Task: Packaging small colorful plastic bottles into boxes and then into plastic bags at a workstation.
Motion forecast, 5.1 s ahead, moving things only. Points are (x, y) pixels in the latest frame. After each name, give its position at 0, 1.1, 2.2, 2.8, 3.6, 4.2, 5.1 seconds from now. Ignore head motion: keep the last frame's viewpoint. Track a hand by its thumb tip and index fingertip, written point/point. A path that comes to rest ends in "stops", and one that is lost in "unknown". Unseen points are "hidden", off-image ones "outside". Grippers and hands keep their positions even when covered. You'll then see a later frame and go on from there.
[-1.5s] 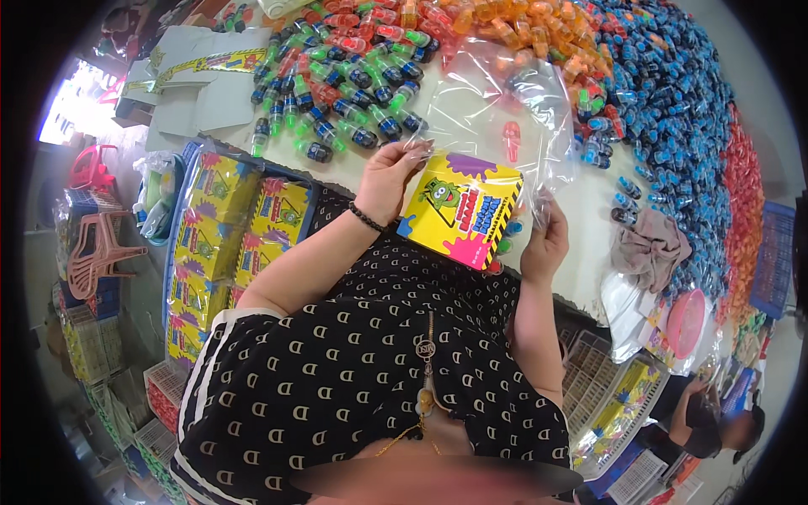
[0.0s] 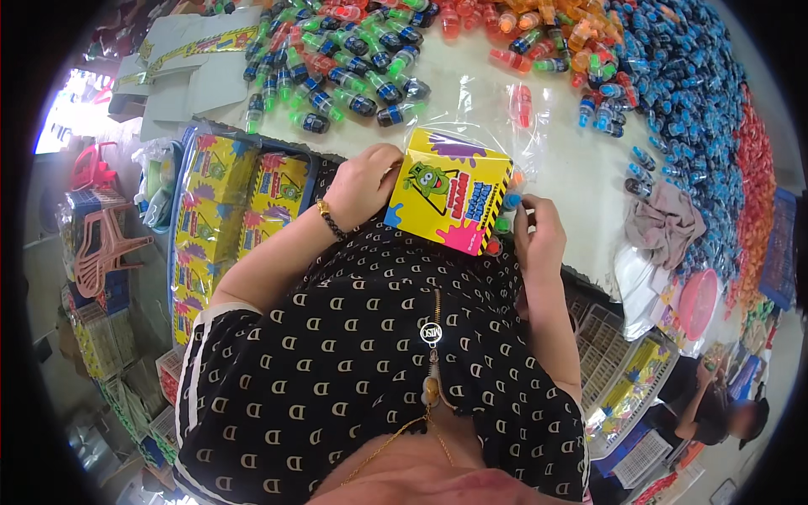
yellow printed box of bottles: (451, 196) (447, 207) (236, 202) (246, 243) (268, 179) stops
clear plastic bag: (473, 151) (463, 175) (254, 197) (248, 230) (267, 175) stops
yellow carton with white interior: (196, 63) (196, 63) (196, 63) (196, 63) (196, 63) (212, 71) (469, 88)
left hand: (395, 173)/(400, 158) (373, 228)/(382, 212) (218, 235)/(230, 217) (235, 262)/(255, 248) (311, 194)/(284, 158) (214, 95)/(196, 110) (378, 161)/(374, 163)
right hand: (522, 208)/(524, 197) (493, 267)/(498, 254) (449, 150)/(441, 127) (446, 145)/(439, 127) (427, 171)/(417, 161) (426, 180)/(417, 171) (541, 123)/(565, 111)

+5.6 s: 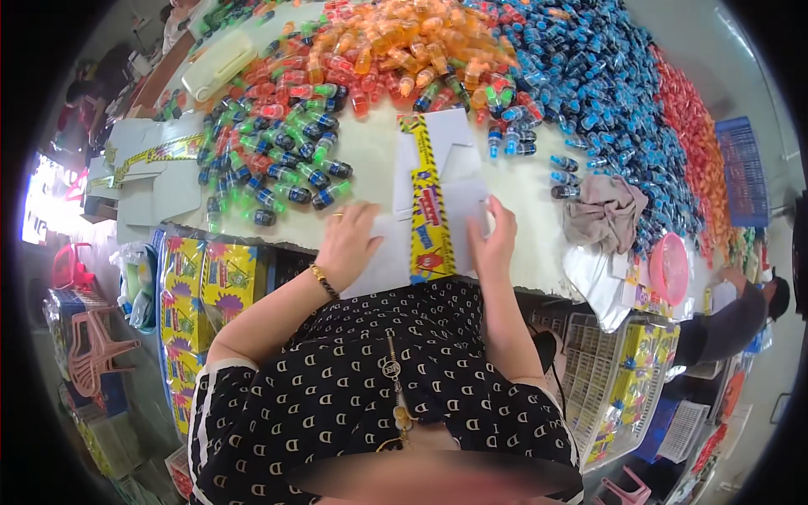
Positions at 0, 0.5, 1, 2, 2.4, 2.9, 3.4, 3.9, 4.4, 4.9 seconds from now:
yellow carton with white interior: (427, 202) (425, 205) (409, 220) (388, 258) (379, 259) (373, 261) (367, 257) (363, 254) (367, 254) (373, 254)
left hand: (376, 226)/(370, 203) (418, 190)/(425, 218) (351, 192)/(362, 188) (361, 242)/(358, 206) (356, 243)/(349, 205) (359, 245)/(360, 200) (337, 215)/(341, 210) (339, 215)/(340, 213) (344, 215)/(344, 211) (348, 218)/(347, 209)
right hand: (473, 220)/(495, 197) (461, 221)/(487, 196) (421, 239)/(428, 236) (411, 273)/(389, 244) (400, 251)/(392, 198) (408, 277)/(418, 219) (373, 267)/(348, 246) (394, 294)/(370, 278) (372, 310)/(358, 292) (423, 271)/(408, 242)

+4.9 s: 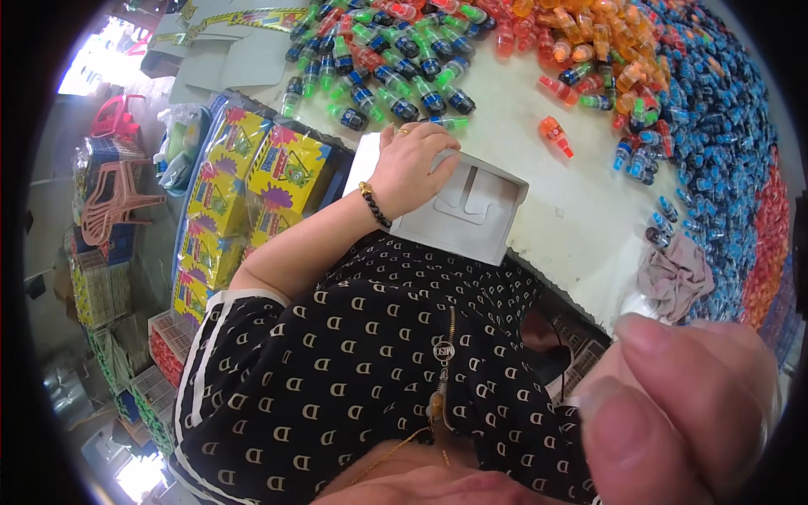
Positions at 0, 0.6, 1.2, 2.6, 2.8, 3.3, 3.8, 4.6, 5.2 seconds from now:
small red bottle: (557, 90) (557, 90) (557, 90) (557, 90) (557, 90) (482, 102) (500, 80) (152, 419) (497, 95)
bunch of red bottles: hidden hidden hidden hidden hidden hidden hidden (615, 134) (572, 129)
left hand: (452, 160)/(452, 149) (451, 164)/(453, 149) (447, 163)/(446, 151) (464, 179)/(463, 158) (466, 183)/(465, 158) (487, 83)/(479, 62) (506, 82)/(497, 72) unknown
right hand: (631, 372)/(635, 331) (666, 476)/(704, 431) (662, 124)/(673, 120) (571, 120)/(598, 110) (569, 120)/(593, 108) (604, 161)/(609, 145) (608, 176)/(619, 161) (637, 128)/(634, 127) (585, 140)/(591, 132)

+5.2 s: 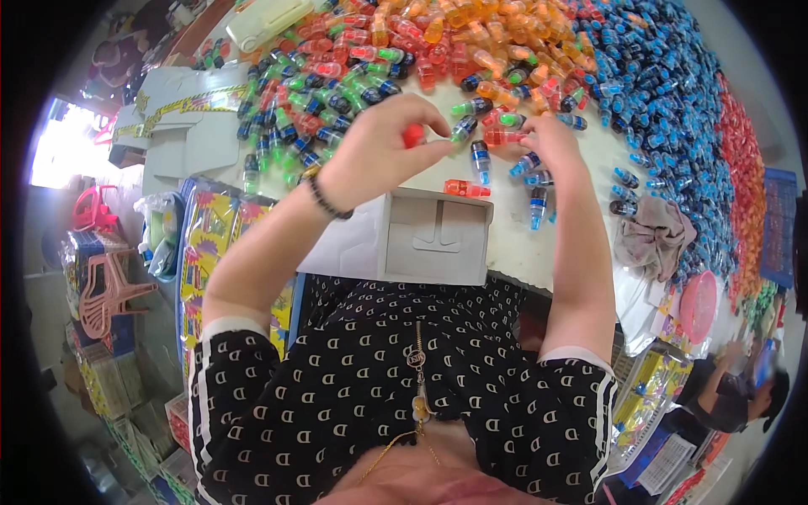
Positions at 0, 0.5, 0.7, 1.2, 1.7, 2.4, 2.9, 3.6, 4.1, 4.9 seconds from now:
small red bottle: (466, 188) (461, 173) (459, 170) (436, 169) (400, 278) (395, 268) stops
small red bottle: (413, 135) (406, 152) (404, 158) (400, 170) (378, 274) (375, 265) stops
bunch of red bottles: (511, 136) (528, 133) (498, 116) (488, 175) (439, 275) stops
small red bottle: hidden hidden hidden hidden hidden hidden (435, 78) (434, 107) (433, 126) (417, 156)
bunch of green-capped dark bottles: hidden hidden hidden hidden hidden hidden hidden (519, 145) (468, 117) (460, 145)
left hand: (446, 153)/(439, 133) (474, 194)/(471, 184) (473, 168)/(468, 158) (446, 169)/(446, 162) (425, 269)/(431, 266) (430, 83)/(440, 70) (444, 78)/(433, 54) (400, 174)/(397, 169) (442, 102)/(434, 108) (449, 128)/(449, 124)
right hand: (525, 142)/(529, 134) (538, 117)/(540, 110) (505, 112)/(503, 102) (494, 183)/(491, 171) (445, 291)/(436, 265) (493, 217)/(483, 202) (471, 146)/(456, 133) (524, 149)/(520, 134) (469, 100)/(485, 105) (467, 142)/(466, 126)

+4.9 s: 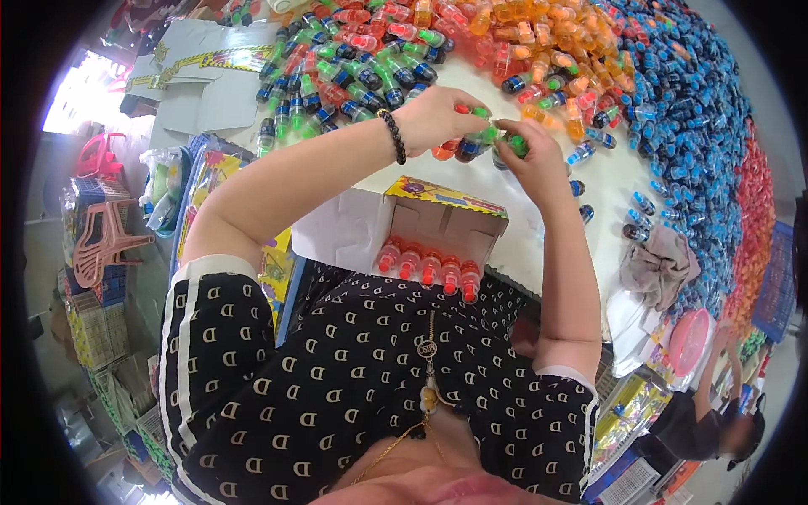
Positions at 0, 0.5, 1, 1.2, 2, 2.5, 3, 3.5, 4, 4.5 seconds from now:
small red bottle: (446, 145) (433, 156) (408, 240) hidden hidden hidden (390, 242) stops
bunch of green-capped dark bottles: (490, 141) (479, 154) (452, 251) (441, 258) (448, 257) (445, 255) stops
small orange bottle: hidden hidden hidden hidden hidden (539, 118) (525, 120) (529, 155) (529, 155) (523, 169)
bunch of blue-capped dark bottles: hidden hidden (563, 218) (563, 218) (563, 218) (563, 218) (563, 218) (563, 218) (569, 217) (579, 224)
left hand: (486, 124)/(485, 119) (471, 149)/(478, 143) (430, 255)/(447, 232) (405, 265)/(423, 247) (420, 270)/(438, 246) (434, 251)/(447, 227) (483, 149)/(490, 121) (492, 146)/(494, 126) (516, 139)/(518, 131) (497, 166)/(511, 155)
right hand: (501, 142)/(503, 125) (485, 158)/(490, 141) (458, 264)/(454, 240) (452, 270)/(451, 247) (453, 271)/(462, 238) (479, 248)/(477, 214) (542, 112)/(548, 95) (575, 145)/(579, 126) (555, 238)/(537, 221) (576, 242)/(576, 223)

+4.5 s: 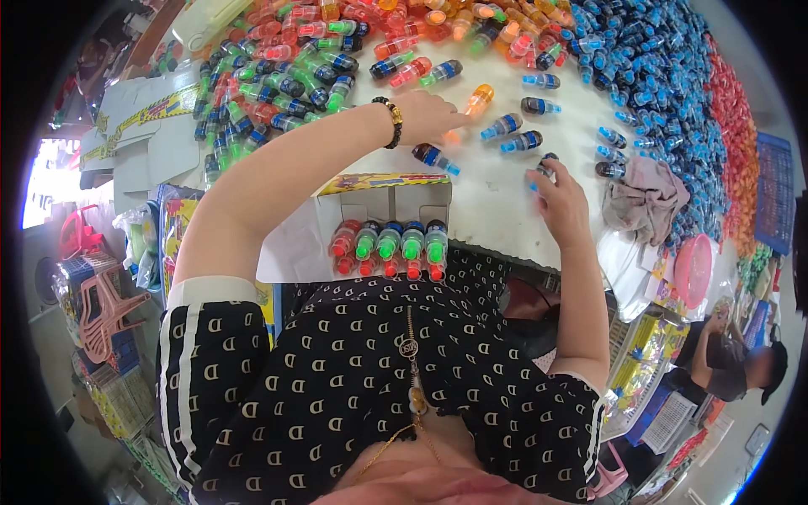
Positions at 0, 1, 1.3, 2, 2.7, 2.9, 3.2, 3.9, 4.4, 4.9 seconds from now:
small orange bottle: (451, 134) (321, 174) hidden hidden (330, 223) stops
blue-capped dark bottle: (436, 158) (392, 174) (367, 237) (360, 230) (352, 223) stops
bunch of blue-capped dark bottles: (543, 174) (490, 175) (388, 239) (403, 230) (403, 221) stops
bunch of orange bottles: hidden hidden hidden hidden hidden (515, 43) (511, 53) (477, 44) (469, 33) (482, 57)
left hand: (443, 136)/(455, 121) (385, 202)/(404, 160) (360, 251)/(380, 221) (377, 237)/(399, 216) (420, 76)/(401, 67) (427, 61)/(425, 44) (460, 65)/(480, 45) (422, 25)/(419, 13) (438, 60)/(440, 53) (421, 25)/(424, 11)
right hand: (546, 194)/(541, 174) (514, 191)/(501, 163) (417, 244)/(401, 231) (443, 228)/(421, 211) (467, 82)/(459, 70) (522, 34)/(532, 20) (510, 37)/(527, 34) (478, 39)/(487, 32) (473, 35)/(468, 31) (486, 55)/(490, 41)

